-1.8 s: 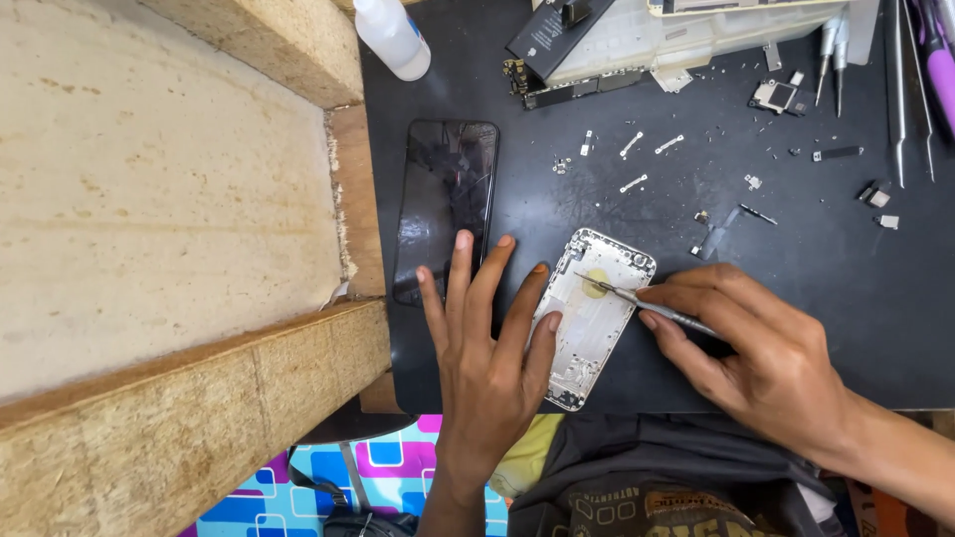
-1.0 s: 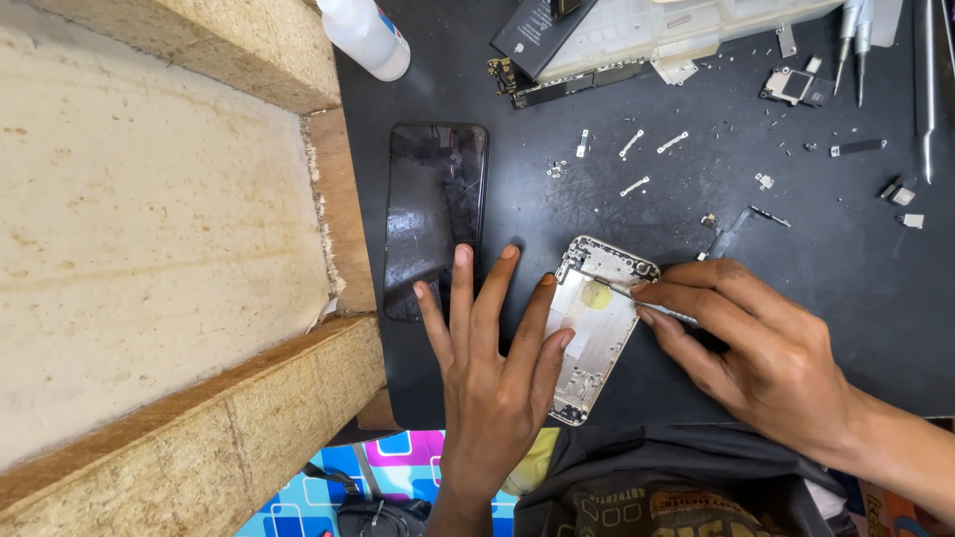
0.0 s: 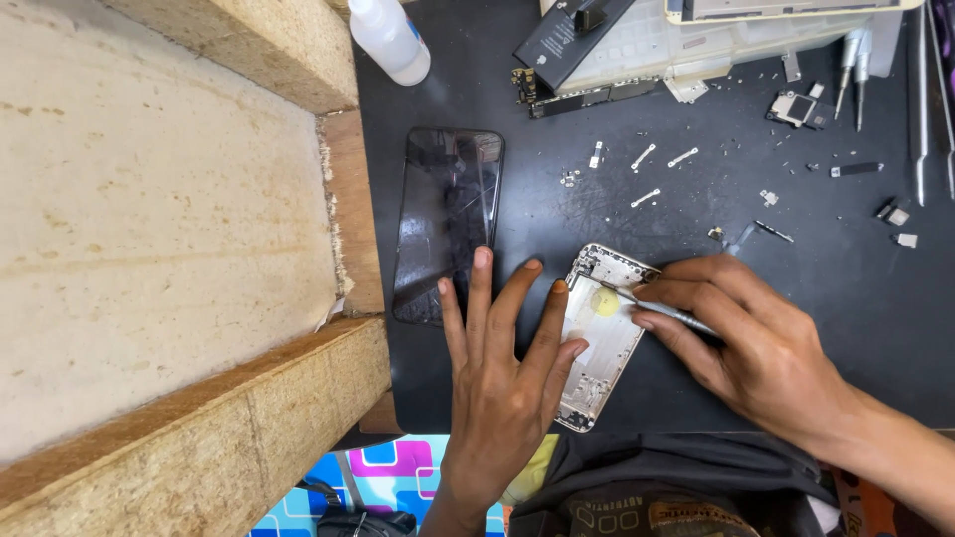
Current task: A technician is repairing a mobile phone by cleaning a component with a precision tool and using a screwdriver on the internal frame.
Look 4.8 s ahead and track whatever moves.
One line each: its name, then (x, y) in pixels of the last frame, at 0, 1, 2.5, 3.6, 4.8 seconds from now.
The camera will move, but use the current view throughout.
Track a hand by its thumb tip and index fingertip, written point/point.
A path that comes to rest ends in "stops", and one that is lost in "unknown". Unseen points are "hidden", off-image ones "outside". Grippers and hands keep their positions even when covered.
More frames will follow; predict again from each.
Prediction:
silver precision screwdriver: (657, 307) (666, 302) (669, 297) (804, 227) hidden
left hand: (583, 341)/(567, 292) (585, 343)/(568, 287) (597, 348)/(577, 284) (598, 355)/(578, 287) (591, 362)/(574, 299)
right hand: (638, 327)/(642, 293) (635, 308)/(653, 288) (642, 306)/(660, 286) (803, 249)/(786, 214) (784, 255)/(741, 172)

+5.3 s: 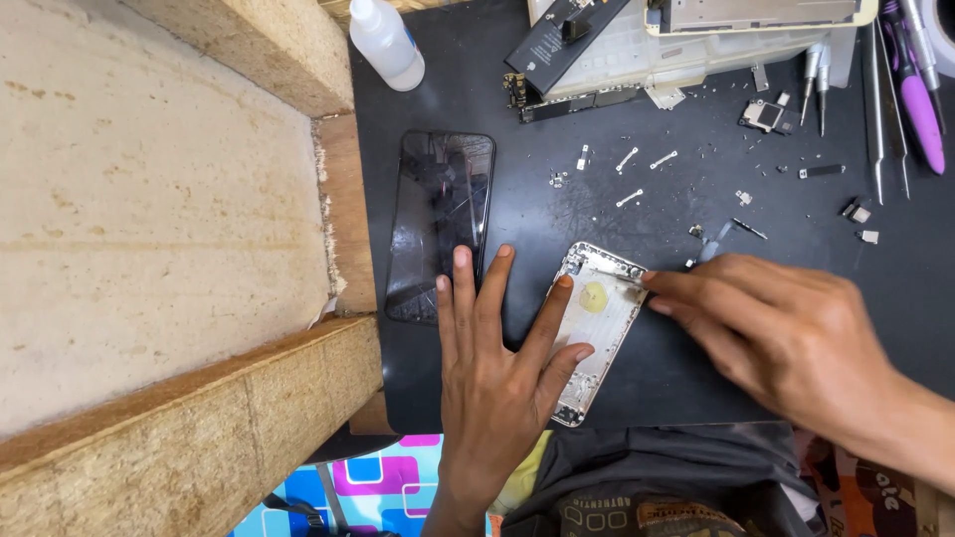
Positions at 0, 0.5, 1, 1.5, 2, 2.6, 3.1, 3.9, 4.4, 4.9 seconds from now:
silver precision screwdriver: (651, 288) (648, 292) (648, 288) (646, 289) (654, 289) (663, 288) (663, 289) (667, 289) (670, 289) (679, 291)
right hand: (665, 316)/(652, 290) (637, 306)/(630, 276) (635, 302)/(632, 274) (637, 300)/(630, 273) (633, 294)/(636, 272) (636, 296)/(645, 266) (644, 296)/(641, 272) (643, 295)/(638, 273) (647, 294)/(645, 273) (658, 298)/(652, 279)

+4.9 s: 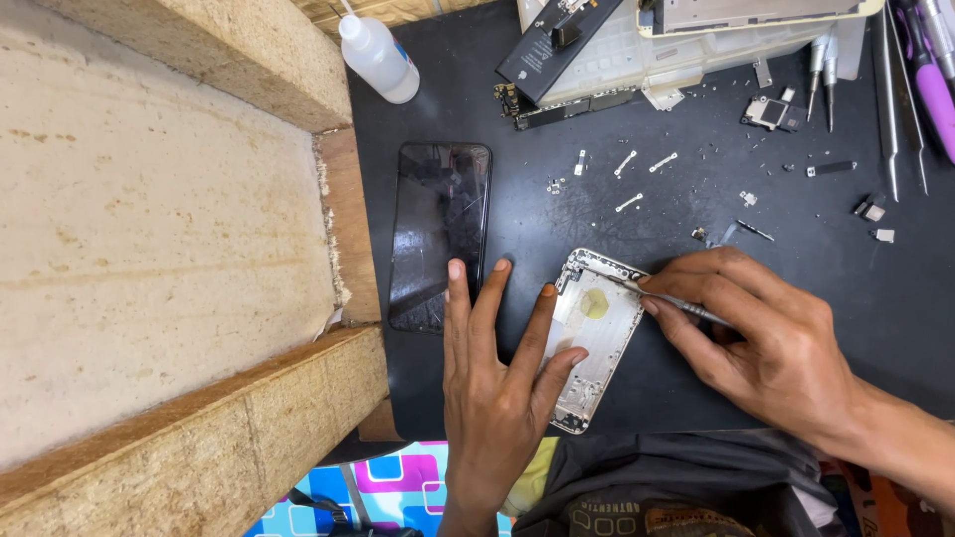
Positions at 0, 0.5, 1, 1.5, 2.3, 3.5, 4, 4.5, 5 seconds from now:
silver precision screwdriver: (675, 301) (785, 229) (782, 225) (718, 246) (618, 278) (596, 285) (595, 287) (591, 282) (595, 289)
left hand: (585, 353)/(555, 292) (583, 353)/(556, 295) (582, 356)/(555, 296) (581, 357)/(553, 298) (572, 359)/(541, 297) stops
right hand: (653, 308)/(648, 289) (788, 243)/(778, 214) (785, 235)/(761, 201) (775, 251)/(725, 179) (594, 288)/(577, 271) (581, 287)/(572, 275) (581, 294)/(565, 275) (592, 294)/(579, 274) (584, 290)/(578, 279)

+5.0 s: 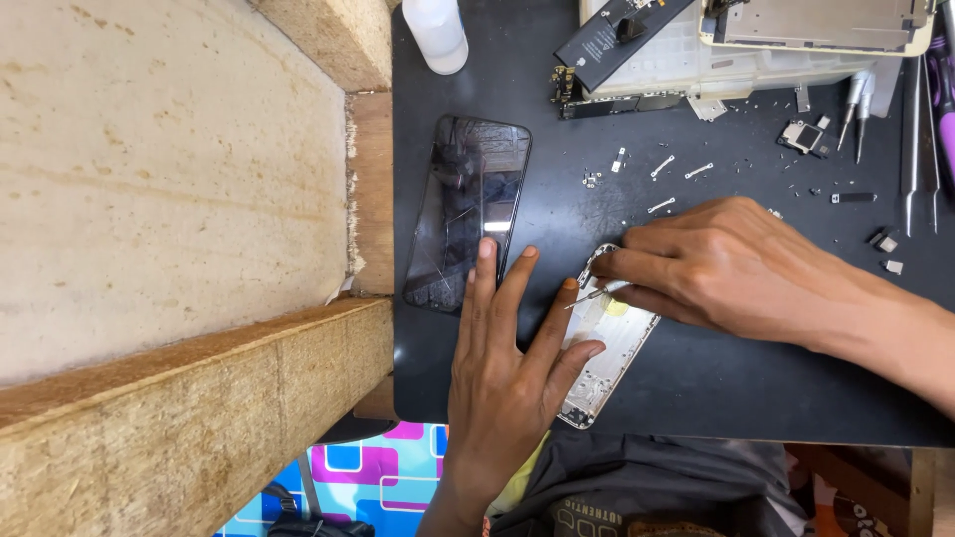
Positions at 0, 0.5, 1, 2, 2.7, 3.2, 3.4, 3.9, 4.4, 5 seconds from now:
silver precision screwdriver: (627, 283) (639, 266) (628, 263) (640, 260) (641, 259) (639, 259) (636, 268) (653, 269) (647, 269) (643, 284)
right hand: (615, 284)/(611, 271) (617, 276)/(616, 257) (610, 274)/(615, 262) (617, 276)/(613, 260) (621, 277)/(600, 258) (622, 275)/(610, 256) (622, 275)/(619, 261) (637, 281)/(619, 254) (631, 271)/(614, 252) (628, 273)/(606, 260)

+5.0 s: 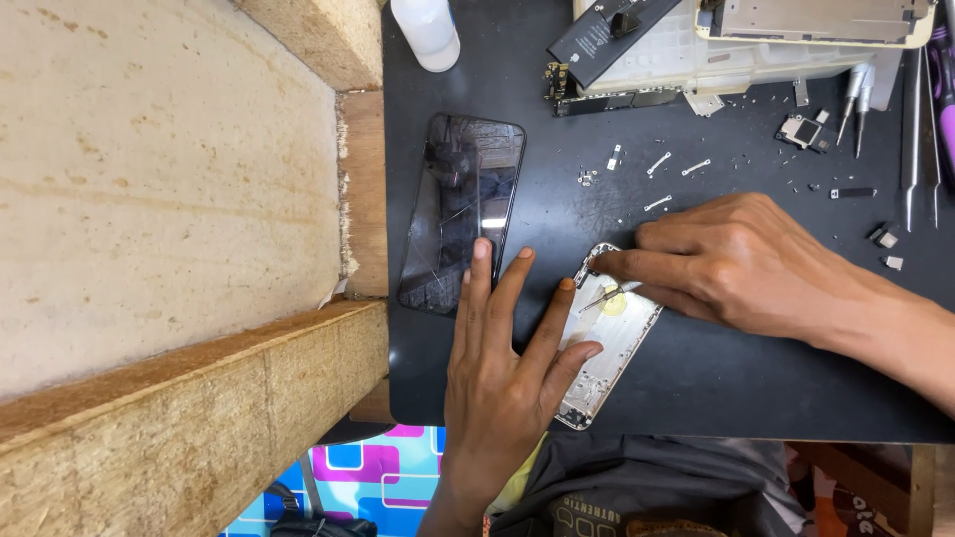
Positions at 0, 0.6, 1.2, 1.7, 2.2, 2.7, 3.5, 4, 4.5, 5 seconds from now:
silver precision screwdriver: (639, 283) (636, 290) (636, 291) (674, 293) (657, 303) stops
right hand: (624, 272)/(601, 260) (626, 268)/(597, 257) (627, 265)/(597, 256) (691, 311)/(666, 284) (663, 320)/(641, 287) (660, 320)/(636, 278) stops

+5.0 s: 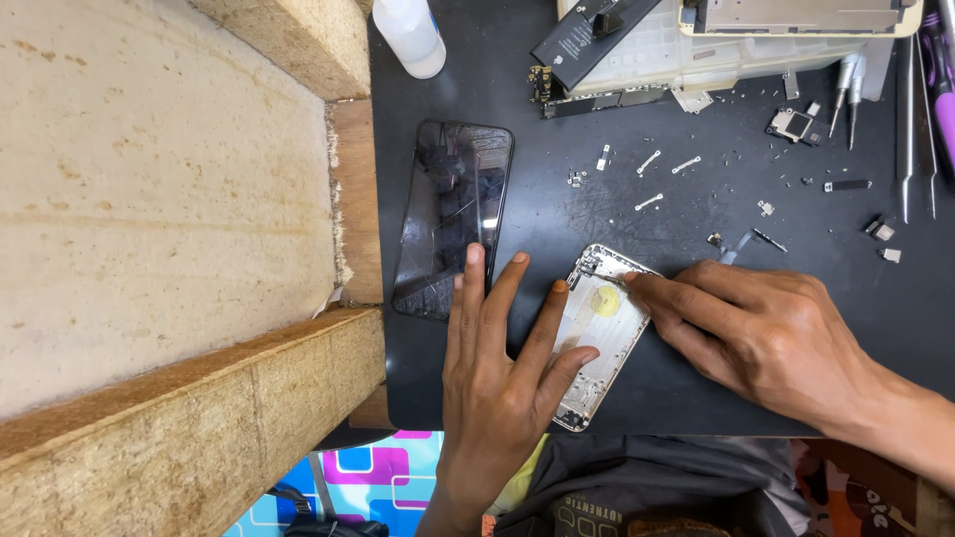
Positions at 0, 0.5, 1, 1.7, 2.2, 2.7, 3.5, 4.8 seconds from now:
left hand: (594, 354)/(566, 288) (612, 349)/(582, 273) (620, 349)/(583, 273) (615, 349)/(582, 276) (613, 350)/(576, 275) (616, 347)/(582, 272) stops

